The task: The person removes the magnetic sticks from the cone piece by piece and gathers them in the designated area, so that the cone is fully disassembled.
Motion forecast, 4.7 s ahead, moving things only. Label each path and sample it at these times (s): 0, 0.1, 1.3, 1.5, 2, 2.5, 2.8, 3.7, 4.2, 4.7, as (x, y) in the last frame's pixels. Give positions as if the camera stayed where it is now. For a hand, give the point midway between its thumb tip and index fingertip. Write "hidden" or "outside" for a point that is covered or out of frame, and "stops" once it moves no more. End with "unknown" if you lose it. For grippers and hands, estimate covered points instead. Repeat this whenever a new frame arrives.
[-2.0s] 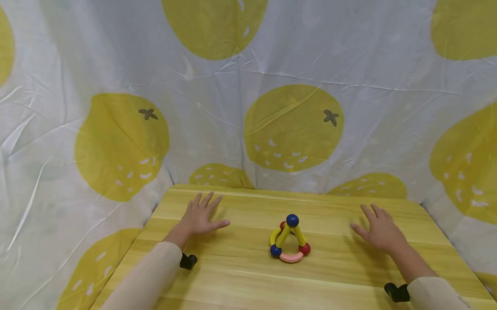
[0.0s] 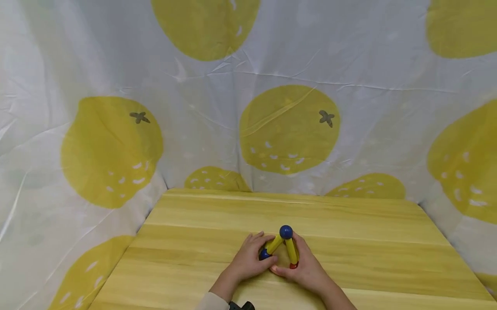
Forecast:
blue magnetic ball: (286, 232) (287, 232) (288, 234) (285, 231) (283, 230) (275, 225) (265, 222) (249, 228) stops
blue magnetic ball: (265, 254) (266, 254) hidden hidden hidden (271, 261) (269, 259) (269, 258) (269, 259) (278, 254)
straight yellow magnetic stick: (291, 251) (293, 251) (295, 254) (296, 252) (295, 250) (295, 250) (295, 250) (295, 250) (295, 250) (304, 246)
straight yellow magnetic stick: (274, 245) (275, 244) hidden hidden hidden (280, 244) (277, 247) (277, 246) (277, 247) (287, 242)
curved yellow magnetic stick: hidden hidden hidden hidden hidden hidden (269, 246) (270, 245) (271, 245) (281, 240)
magnetic frame of red balls and pink and yellow curved sticks: (285, 256) (286, 256) (288, 260) (287, 259) (287, 258) (286, 256) (286, 255) (286, 255) (286, 255) (295, 251)
left hand: (273, 248) (273, 246) (289, 236) (287, 234) (284, 232) (275, 226) (264, 222) (247, 228) (247, 228) (249, 222)

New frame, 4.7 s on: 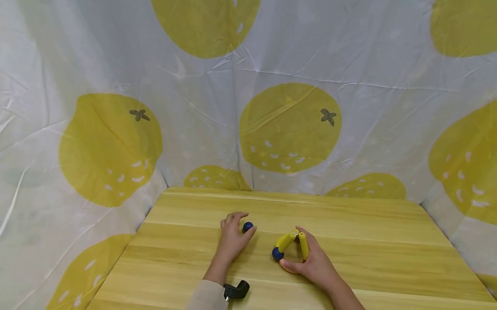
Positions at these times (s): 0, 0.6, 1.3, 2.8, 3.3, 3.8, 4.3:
blue magnetic ball: (277, 254) (278, 254) (279, 254) (283, 262) (285, 275) (285, 280) (291, 284)
straight yellow magnetic stick: hidden hidden (295, 233) (291, 234) (283, 243) (273, 242) (255, 247)
straight yellow magnetic stick: (287, 242) (287, 241) (273, 243) (272, 284) (284, 296) (286, 300) (296, 302)
curved yellow magnetic stick: (280, 239) (281, 239) (283, 239) (277, 245) (273, 265) (270, 270) (273, 277)
magnetic frame of red balls and pink and yellow curved sticks: (294, 251) (295, 252) (294, 250) (296, 250) (292, 257) (290, 261) (288, 264)
left hand: (249, 222) (287, 234) (270, 243) (271, 259) (278, 244) (274, 247) (253, 251)
right hand: (285, 245) (286, 244) (286, 244) (296, 240) (290, 245) (287, 249) (288, 248)

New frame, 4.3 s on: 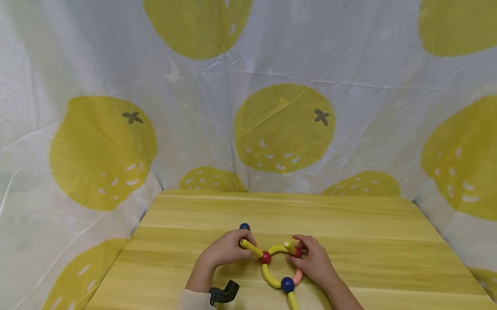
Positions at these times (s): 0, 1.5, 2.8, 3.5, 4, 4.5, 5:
blue magnetic ball: (287, 284) (286, 282) (292, 286) (292, 286) (292, 286) (295, 287) (303, 287)
straight yellow magnetic stick: (290, 247) (279, 252) (248, 240) stops
straight yellow magnetic stick: (252, 248) hidden (243, 265) (243, 265) (243, 266) (247, 265) (256, 260)
straight yellow magnetic stick: (293, 301) (290, 301) (299, 303) (299, 303) (299, 302) (300, 300) (307, 302)
curved yellow magnetic stick: (269, 277) (269, 275) (272, 281) (271, 281) (272, 282) (274, 281) (282, 280)
magnetic frame of red balls and pink and yellow curved sticks: (284, 263) (285, 263) (284, 265) (284, 265) (284, 265) (287, 265) (295, 264)
left hand: (249, 252) (275, 255) (239, 243) (235, 242) (235, 241) (232, 246) (243, 263)

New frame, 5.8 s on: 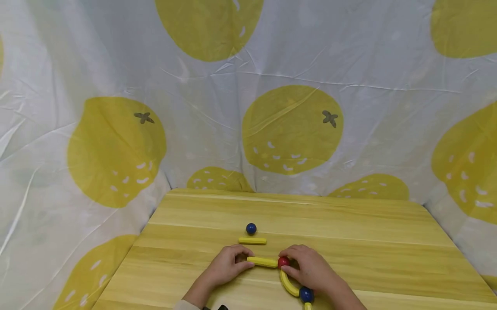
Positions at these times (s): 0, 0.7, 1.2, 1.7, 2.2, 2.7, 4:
blue magnetic ball: (307, 294) (306, 287) (300, 278) (299, 277) (299, 265) (296, 261) (300, 259)
straight yellow magnetic stick: (262, 262) (252, 248) stops
straight yellow magnetic stick: (308, 307) (299, 301) (279, 289) (278, 285) (277, 269) (275, 265) (253, 252)
curved yellow magnetic stick: (288, 285) (294, 269) (299, 259) (299, 259) hidden hidden hidden
magnetic frame of red balls and pink and yellow curved sticks: (296, 274) (312, 270) (318, 272) (319, 278) (322, 253) (321, 250) (326, 250)
left hand: (249, 261) (240, 251) (240, 250) (239, 248) (267, 274) (263, 270) (239, 257)
right hand: (276, 262) (293, 253) (303, 252) (292, 262) (286, 267) (284, 266) (289, 261)

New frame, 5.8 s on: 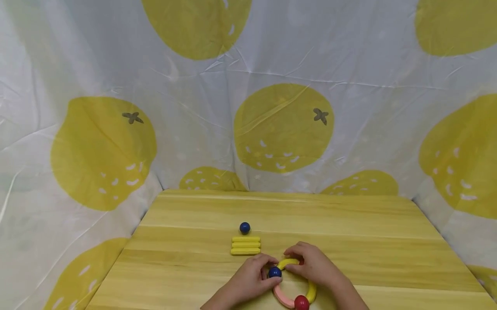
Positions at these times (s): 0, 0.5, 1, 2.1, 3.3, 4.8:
blue magnetic ball: (245, 228) (245, 228) (245, 228) (245, 228) (245, 228) (246, 216)
blue magnetic ball: (275, 273) (274, 273) (275, 271) (256, 243) (234, 226) hidden
left hand: (276, 273) (274, 275) (273, 275) (252, 244) (229, 225) (242, 216)

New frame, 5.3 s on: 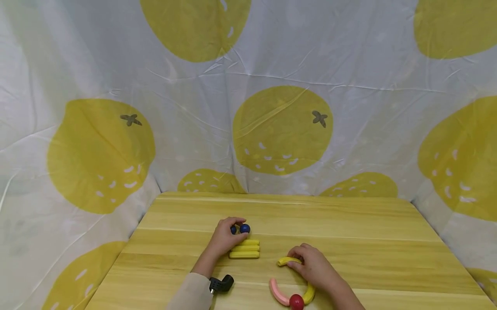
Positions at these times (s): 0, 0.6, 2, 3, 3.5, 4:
curved yellow magnetic stick: (287, 260) (287, 260) (289, 260) (308, 258) (306, 258) (333, 238)
magnetic frame of red balls and pink and yellow curved sticks: (294, 294) (294, 293) (292, 294) (282, 266) (281, 265) (287, 265)
left hand: (242, 228) (243, 229) (234, 219) (303, 280) (303, 279) (305, 286)
right hand: (282, 264) (282, 264) (283, 264) (302, 261) (301, 260) (327, 239)

